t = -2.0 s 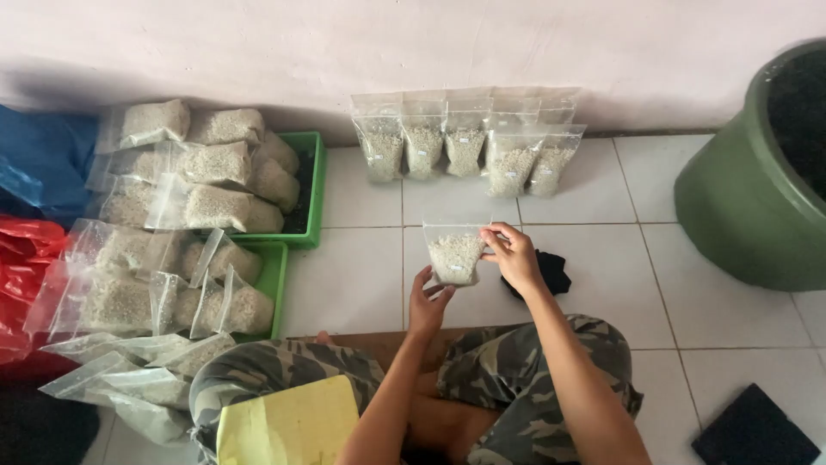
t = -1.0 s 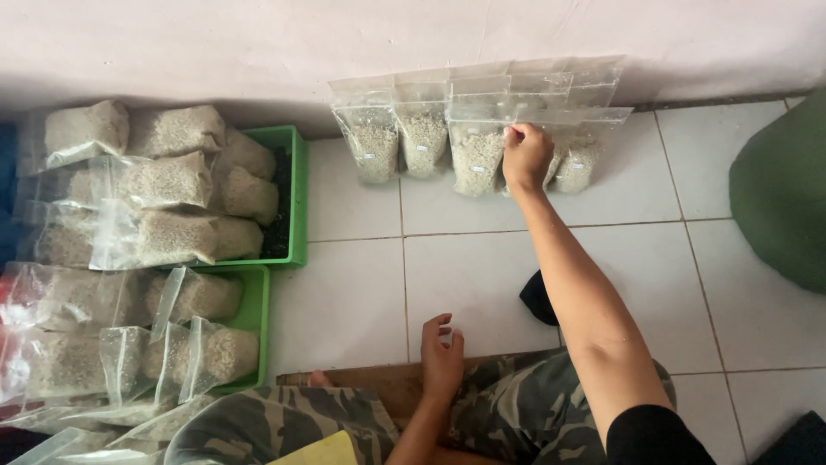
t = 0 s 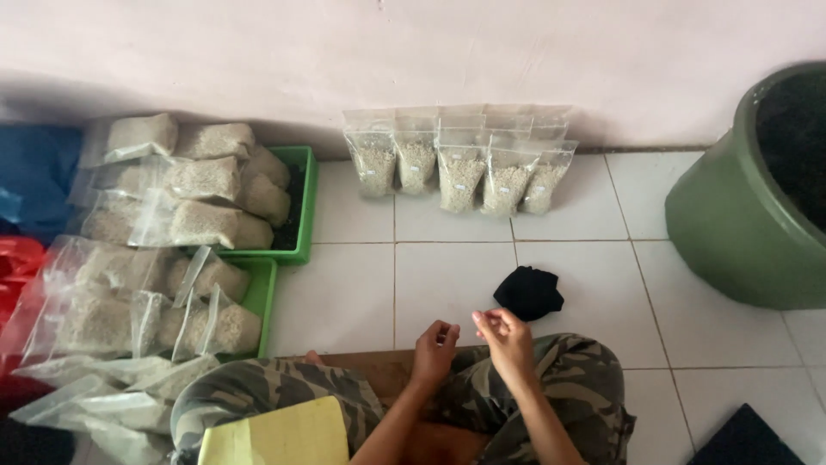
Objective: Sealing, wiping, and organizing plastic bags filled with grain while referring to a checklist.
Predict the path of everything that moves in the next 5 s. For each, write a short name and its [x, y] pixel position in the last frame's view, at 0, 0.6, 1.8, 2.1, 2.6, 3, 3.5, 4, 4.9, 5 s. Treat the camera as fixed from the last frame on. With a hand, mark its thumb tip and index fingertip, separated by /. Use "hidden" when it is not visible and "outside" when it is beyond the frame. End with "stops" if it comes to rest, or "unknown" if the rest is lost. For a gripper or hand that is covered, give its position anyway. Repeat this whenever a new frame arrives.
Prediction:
clear zip bag of grain: [232, 327] [232, 327] [275, 278] [394, 333] [433, 355] [451, 358] [488, 360] [498, 365] [500, 391] [501, 388]
left hand: [456, 330]/[457, 338] [379, 342]/[374, 336] [269, 283]/[259, 283] [390, 312]/[381, 310] [433, 348]/[421, 342] [437, 347]/[434, 340] [464, 313]/[470, 313] [472, 323]/[475, 328] [470, 368]/[473, 369] [483, 367]/[477, 364]
right hand: [476, 318]/[478, 321] [458, 332]/[462, 328] [457, 343]/[459, 337] [437, 327]/[445, 298] [448, 336]/[448, 333] [483, 325]/[479, 322] [523, 324]/[519, 327] [548, 327]/[545, 327] [537, 361]/[537, 362] [534, 361]/[531, 361]

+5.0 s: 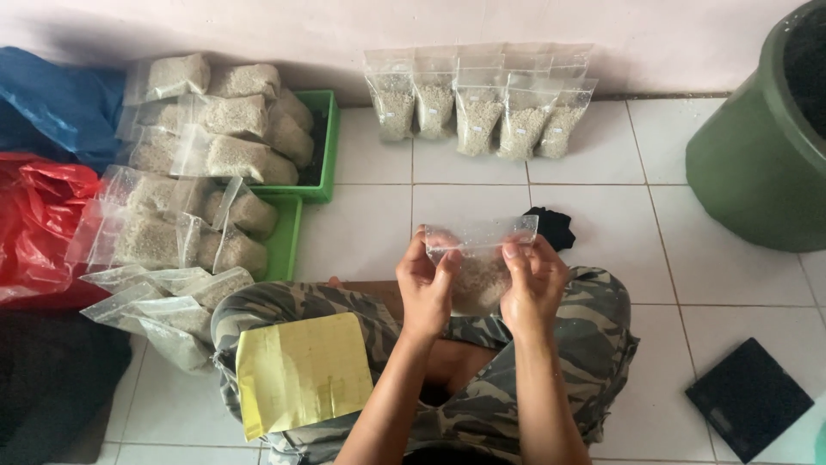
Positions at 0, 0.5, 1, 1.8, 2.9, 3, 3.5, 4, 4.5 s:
clear zip bag of grain: [479, 270] [479, 268] [477, 275] [473, 282] [478, 280] [482, 280] [482, 279] [493, 280] [497, 282]
left hand: [460, 247]/[456, 247] [474, 253]/[468, 250] [472, 258]/[469, 258] [474, 264]/[467, 265] [474, 260]/[467, 261] [480, 260]/[473, 260] [479, 259]/[470, 260] [477, 261]/[470, 263] [480, 264]/[471, 269]
right hand: [506, 245]/[505, 249] [494, 251]/[496, 251] [486, 262]/[494, 256] [482, 265]/[482, 264] [504, 262]/[504, 264] [509, 258]/[508, 262] [515, 254]/[510, 258] [539, 260]/[535, 259] [548, 267]/[545, 263]

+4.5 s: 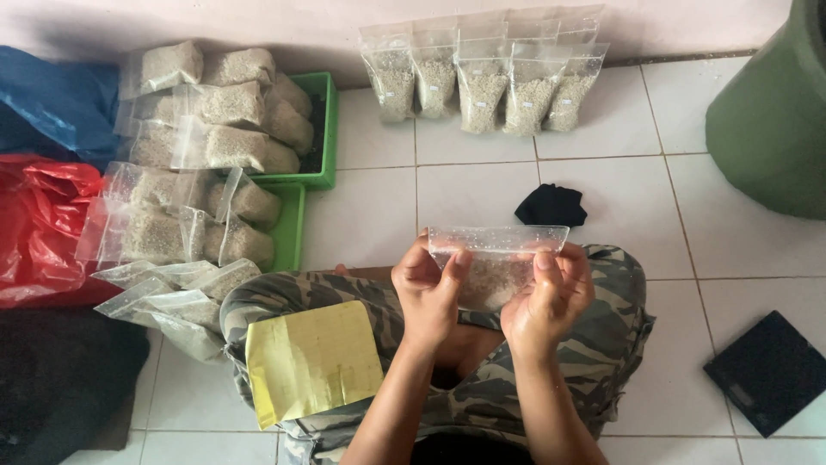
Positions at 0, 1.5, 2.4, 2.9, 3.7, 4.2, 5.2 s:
clear zip bag of grain: [492, 271] [489, 271] [303, 159] [285, 159] [297, 167] [300, 165] [266, 154]
left hand: [472, 254]/[463, 259] [443, 250]/[453, 235] [336, 179]/[314, 166] [310, 170]/[295, 166] [319, 176]/[305, 172] [319, 175]/[305, 173] [279, 173]/[279, 163]
right hand: [544, 254]/[542, 250] [546, 251]/[543, 250] [353, 162]/[362, 128] [289, 128]/[303, 92] [284, 134]/[273, 120] [288, 146]/[274, 72] [246, 138]/[258, 106]

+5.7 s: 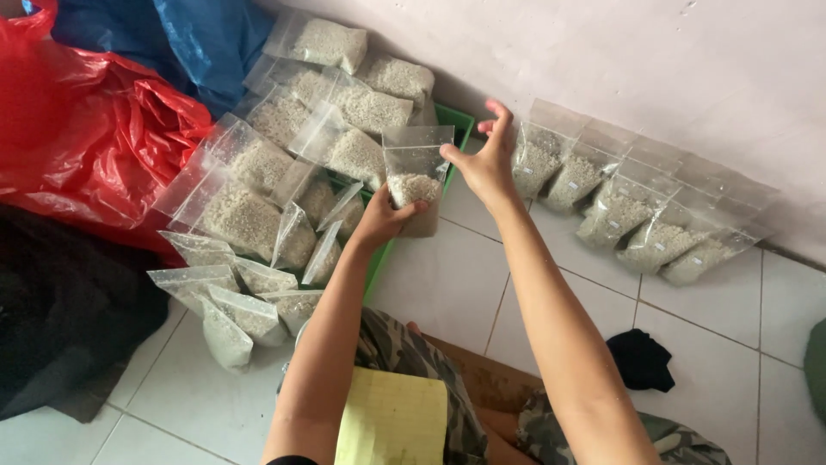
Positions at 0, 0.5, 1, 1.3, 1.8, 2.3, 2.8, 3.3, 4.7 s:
clear zip bag of grain: [417, 183] [419, 192] [421, 195] [422, 196] [421, 195] [420, 192] [422, 185] [430, 192] [441, 170]
left hand: [427, 211]/[414, 191] [434, 215]/[418, 195] [430, 220]/[417, 188] [429, 222]/[419, 194] [430, 221]/[418, 197] [429, 218]/[416, 188] [428, 209]/[412, 188] [433, 220]/[425, 195] [435, 243]/[422, 185]
right hand: [442, 148]/[486, 102] [444, 167]/[453, 105] [436, 164]/[427, 133] [426, 166]/[418, 124] [438, 154]/[442, 134] [445, 164]/[468, 117] [455, 165]/[466, 145] [431, 184]/[438, 162] [462, 140]/[455, 141]

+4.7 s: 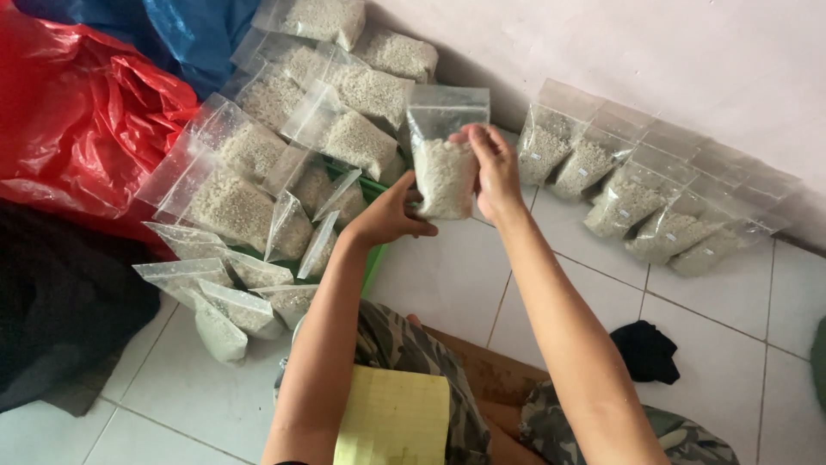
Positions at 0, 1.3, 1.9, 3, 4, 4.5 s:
clear zip bag of grain: [445, 158] [612, 408] [629, 404] [663, 355] outside outside
black wiping cloth: [645, 353] [645, 353] [695, 357] [701, 418] [632, 460] [627, 449]
left hand: [438, 235]/[425, 172] outside/[600, 391] [632, 424]/[608, 377] [623, 446]/[630, 372] outside/[689, 453] outside
right hand: [469, 126]/[461, 127] [632, 342]/[647, 327] [749, 387]/[740, 362] outside/[637, 425] [680, 459]/[639, 420] [652, 451]/[626, 420]

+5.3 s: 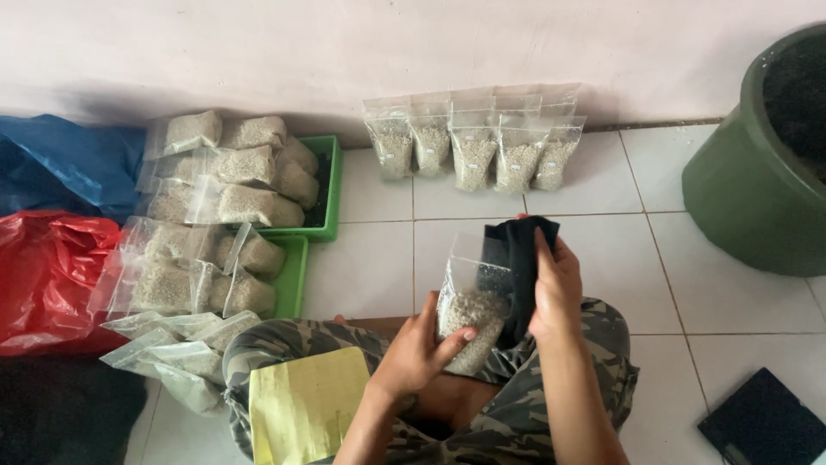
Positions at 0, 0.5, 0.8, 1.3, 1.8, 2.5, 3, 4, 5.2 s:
clear zip bag of grain: [472, 314] [463, 327] [467, 322] [415, 272] [397, 264] [438, 280] [438, 238] [517, 339] [463, 320]
black wiping cloth: [518, 271] [511, 304] [512, 289] [499, 293] [575, 265] [497, 281] [473, 296] [542, 366] [512, 274]
left hand: [469, 334]/[452, 304] [465, 344]/[448, 315] [466, 339]/[449, 315] [384, 298]/[391, 276] [375, 274]/[369, 256] [435, 283]/[408, 268] [436, 274]/[434, 254] [475, 312]/[507, 329] [468, 342]/[454, 308]
right hand: [538, 233]/[521, 222] [478, 291]/[483, 285] [492, 261]/[497, 251] [525, 257]/[509, 257] [623, 239]/[578, 202] [461, 281]/[475, 233] [447, 303]/[496, 263] [533, 319]/[510, 301] [543, 321]/[529, 307]

